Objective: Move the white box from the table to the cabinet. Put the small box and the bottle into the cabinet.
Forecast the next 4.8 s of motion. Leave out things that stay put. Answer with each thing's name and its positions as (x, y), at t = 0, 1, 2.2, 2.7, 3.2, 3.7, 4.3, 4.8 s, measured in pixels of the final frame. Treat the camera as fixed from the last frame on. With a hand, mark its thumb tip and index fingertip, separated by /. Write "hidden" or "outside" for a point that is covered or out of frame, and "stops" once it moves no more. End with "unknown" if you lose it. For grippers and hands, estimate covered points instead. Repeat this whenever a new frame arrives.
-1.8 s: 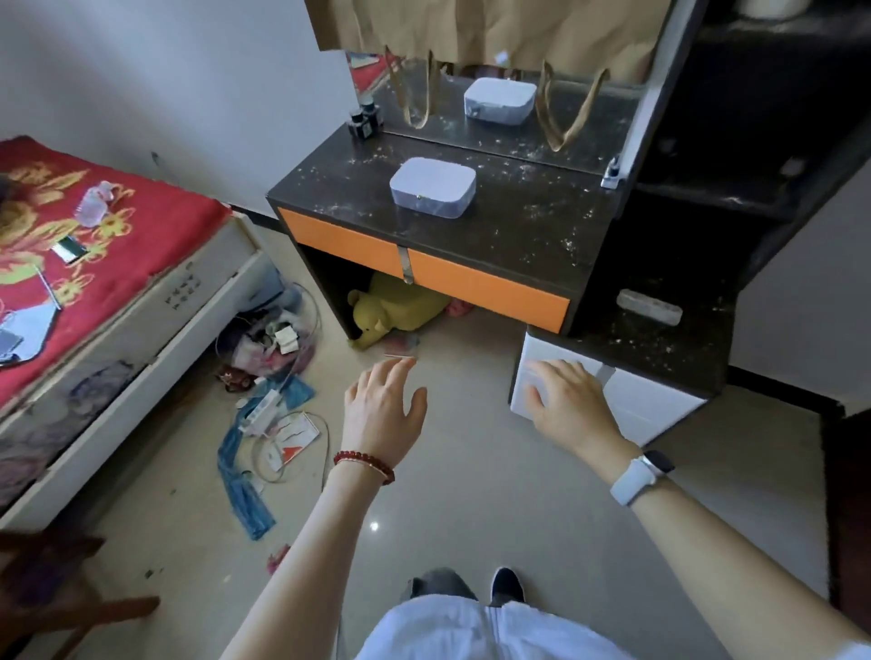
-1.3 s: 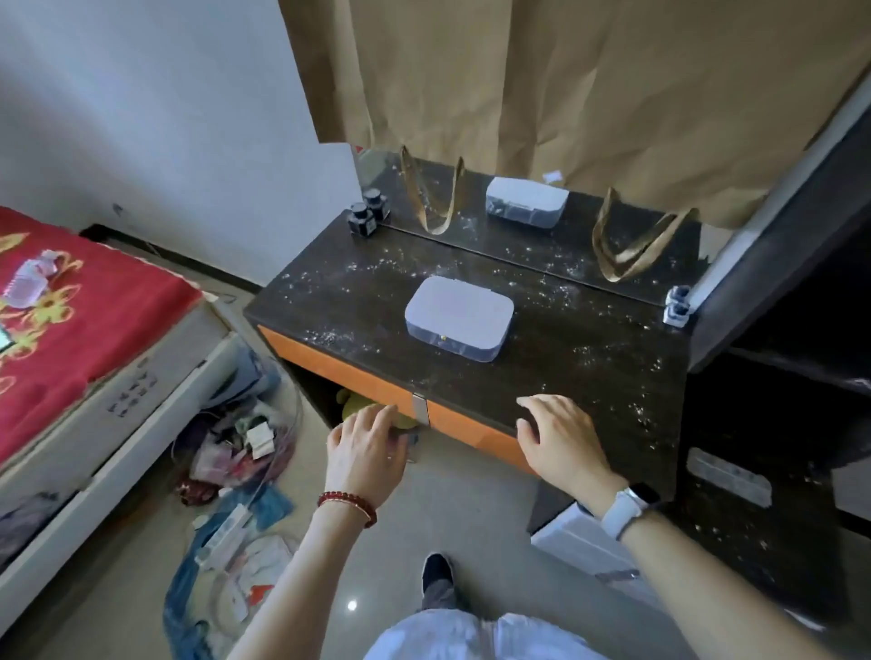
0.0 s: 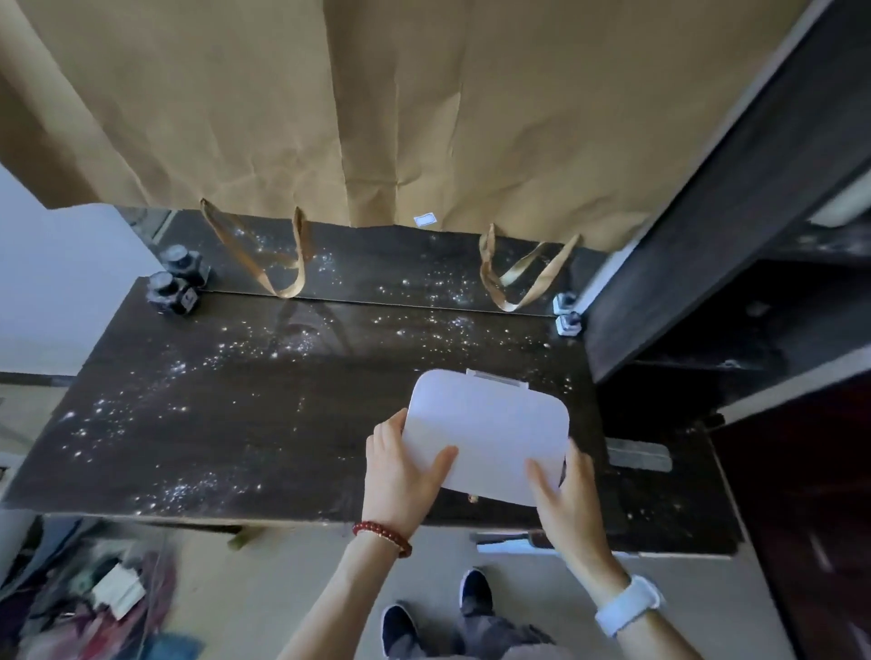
white-lidded storage box: (486, 435) (738, 332) (731, 321) stops
small clear plastic box: (637, 455) (637, 455) (625, 453) (655, 453) (659, 443) (681, 447) (745, 312) (729, 303)
small clear bottle with black cap: (569, 324) (569, 324) (569, 324) (569, 324) (569, 324) (573, 343) (628, 354) (746, 333)
left hand: (452, 447)/(414, 415) (734, 362)/(661, 326) (630, 478)/(595, 452) (623, 454)/(603, 421) (572, 341)/(564, 311) (580, 351)/(571, 334) (632, 371)/(626, 346) (753, 344)/(738, 324)
right hand: (523, 460)/(544, 430) (769, 352)/(798, 325) (646, 463)/(635, 430) (661, 470)/(665, 447) (654, 458)/(678, 435) (677, 458)/(708, 438) (760, 333)/(772, 324) (791, 364)/(782, 337)

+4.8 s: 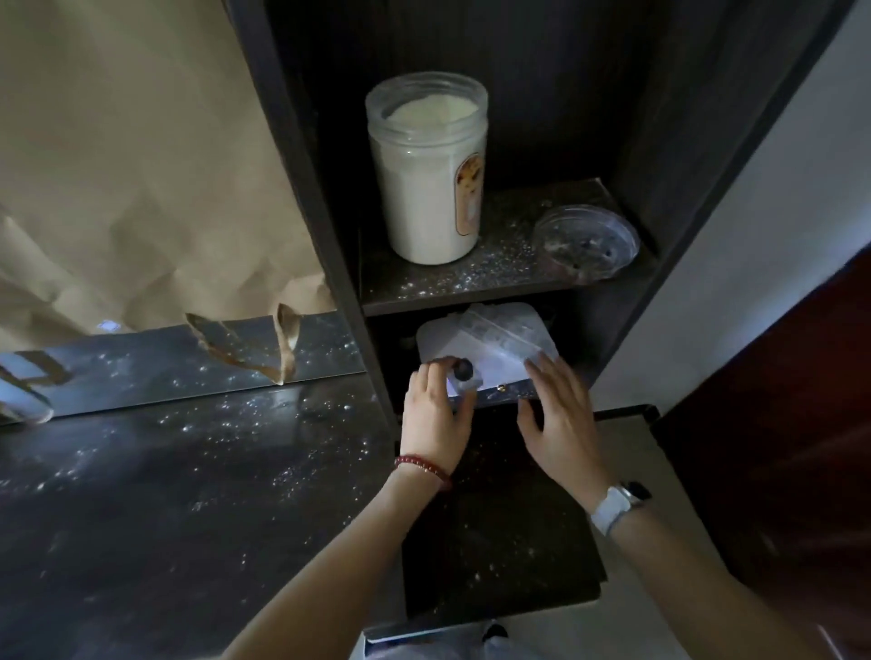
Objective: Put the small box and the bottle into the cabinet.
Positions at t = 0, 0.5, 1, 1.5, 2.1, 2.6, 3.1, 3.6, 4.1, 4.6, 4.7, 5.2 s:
small clear bottle with black cap: (464, 374) (465, 340) stops
dark ink bottle: outside outside outside outside outside outside outside outside outside (531, 571) (532, 512) (476, 372)
left hand: (470, 385)/(456, 366) (473, 405)/(455, 364) outside outside outside outside outside (36, 596)/(67, 559) outside (462, 484)/(465, 442) (463, 459)/(463, 409) (445, 432)/(446, 379)
right hand: (520, 398)/(525, 364) (534, 449)/(535, 413) (241, 654)/(257, 631) outside outside outside outside outside/(93, 630) outside (497, 569)/(555, 531) (499, 512)/(548, 470) (456, 381)/(482, 337)

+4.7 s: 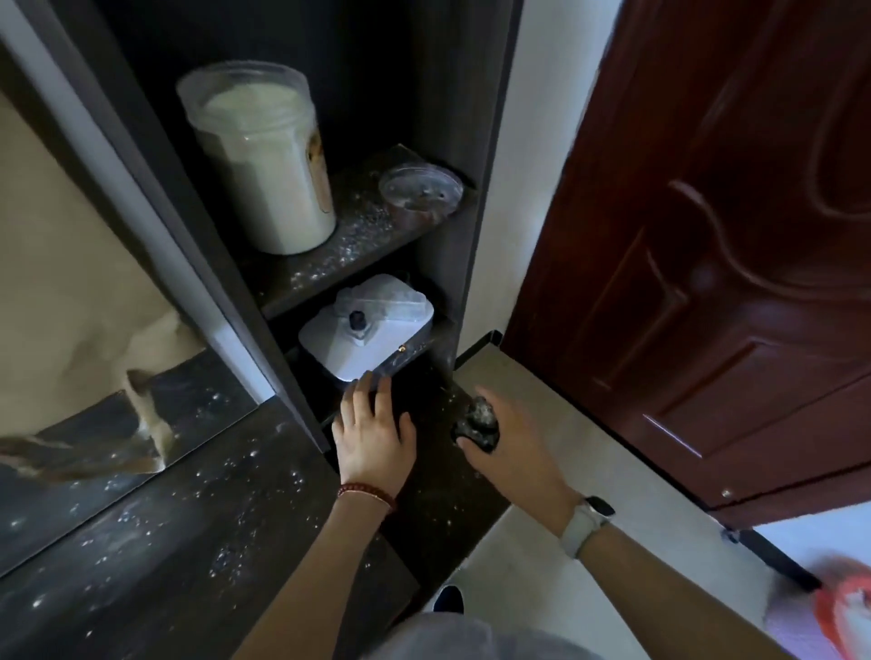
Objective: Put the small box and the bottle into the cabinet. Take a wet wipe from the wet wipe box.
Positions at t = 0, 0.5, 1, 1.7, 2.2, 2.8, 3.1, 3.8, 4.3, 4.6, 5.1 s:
dark ink bottle: (476, 423) (376, 342) (374, 333) (365, 333) stops
left hand: (404, 417)/(382, 378) (376, 407)/(354, 362) (374, 415)/(345, 372) (423, 459)/(407, 437) (679, 493)/(676, 462) outside outside outside outside outside outside
right hand: (456, 435)/(473, 383) (366, 357)/(369, 309) (378, 351)/(384, 309) (463, 423)/(460, 397) (794, 594)/(790, 587) outside outside outside outside outside outside

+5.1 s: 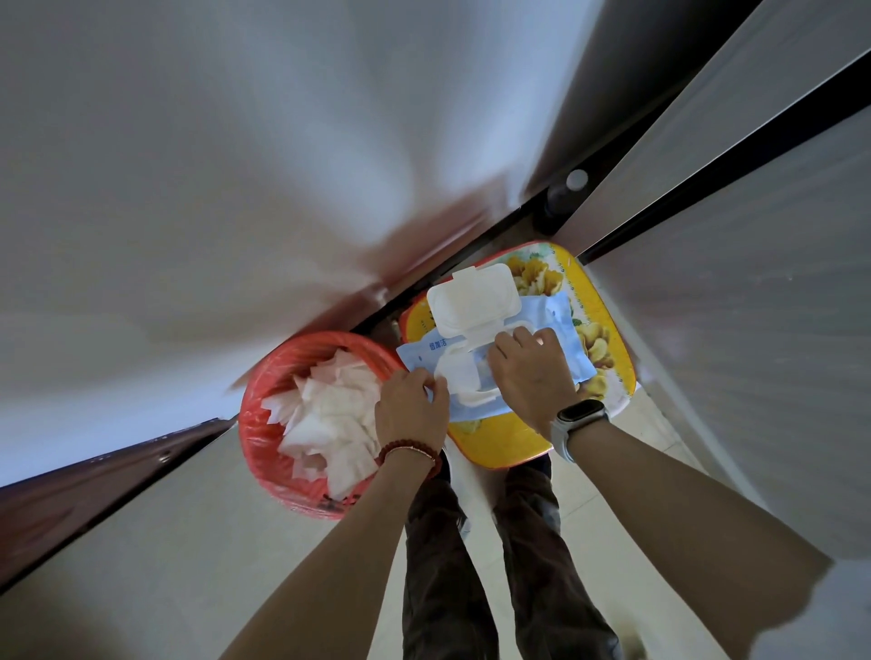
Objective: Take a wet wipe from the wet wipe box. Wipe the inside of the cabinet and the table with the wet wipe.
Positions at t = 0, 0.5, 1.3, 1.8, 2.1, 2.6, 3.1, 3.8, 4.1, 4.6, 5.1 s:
white wet wipe: hidden hidden (512, 357) (580, 334) hidden hidden hidden hidden hidden hidden outside
left hand: (437, 374)/(436, 393) (436, 375)/(434, 395) (437, 377)/(434, 398) (500, 390)/(454, 349) unknown
right hand: (514, 361)/(509, 369) (510, 357)/(514, 365) (537, 337)/(531, 342) (702, 298)/(683, 295) unknown

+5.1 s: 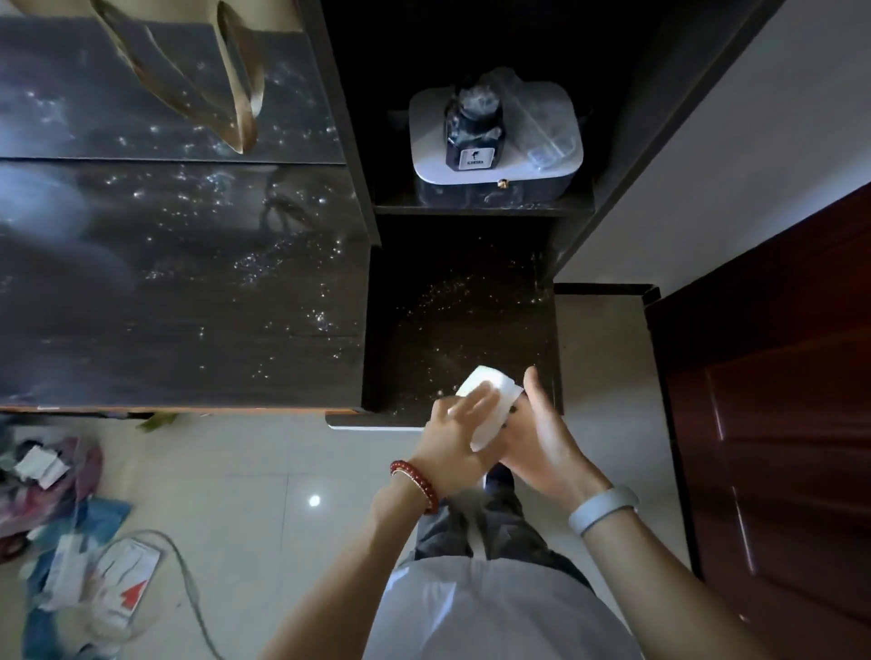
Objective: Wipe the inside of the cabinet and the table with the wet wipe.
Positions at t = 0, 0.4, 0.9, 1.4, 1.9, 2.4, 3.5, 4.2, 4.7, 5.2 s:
white wet wipe: (489, 401) (505, 372) (534, 368) (519, 383) (508, 308) (508, 298) (523, 233) (418, 279) (408, 302) (403, 308)
left hand: (510, 432)/(496, 384) (483, 387)/(466, 348) (454, 397)/(461, 407) (436, 397)/(419, 381) (436, 371)/(410, 355) (435, 358)/(403, 342) (432, 343)/(405, 327) (426, 346)/(402, 329) (416, 372)/(395, 358) (411, 406)/(394, 389)
right hand: (524, 370)/(468, 391) (529, 349)/(500, 349) (565, 352)/(552, 343) (518, 418)/(502, 385) (495, 311)/(506, 288) (492, 303)/(502, 270) (492, 248)/(511, 226) (418, 310)/(403, 292) (412, 336)/(392, 317) (405, 338)/(384, 327)

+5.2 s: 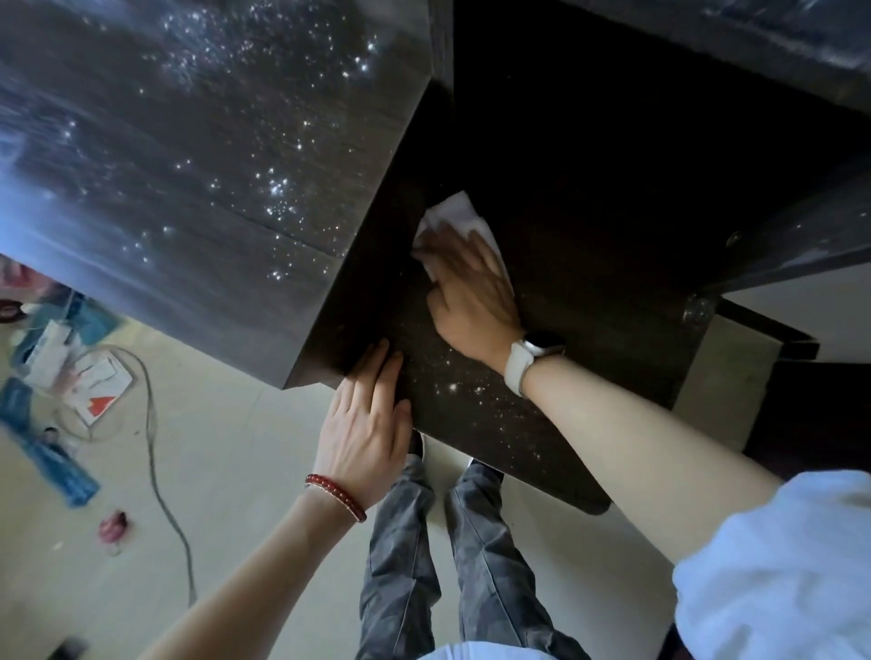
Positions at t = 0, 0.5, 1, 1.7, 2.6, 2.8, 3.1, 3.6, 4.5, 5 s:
white wet wipe: (457, 234) (454, 245) (439, 327) (626, 340) (696, 315) (694, 334) (707, 317) (637, 255) (453, 301) (452, 412)
left hand: (401, 395)/(390, 355) (380, 430)/(376, 389) (368, 436)/(376, 392) (438, 419)/(422, 383) (486, 407)/(467, 375) (489, 408)/(467, 374) (487, 408)/(468, 376) (466, 410)/(461, 371) (371, 452)/(366, 411) (327, 433)/(314, 368)
right hand: (438, 285)/(416, 252) (430, 290)/(418, 244) (429, 383)/(417, 333) (605, 390)/(596, 335) (683, 330)/(727, 286) (642, 372)/(670, 316) (659, 349)/(688, 299) (596, 273)/(605, 222) (429, 345)/(412, 285) (437, 458)/(434, 397)

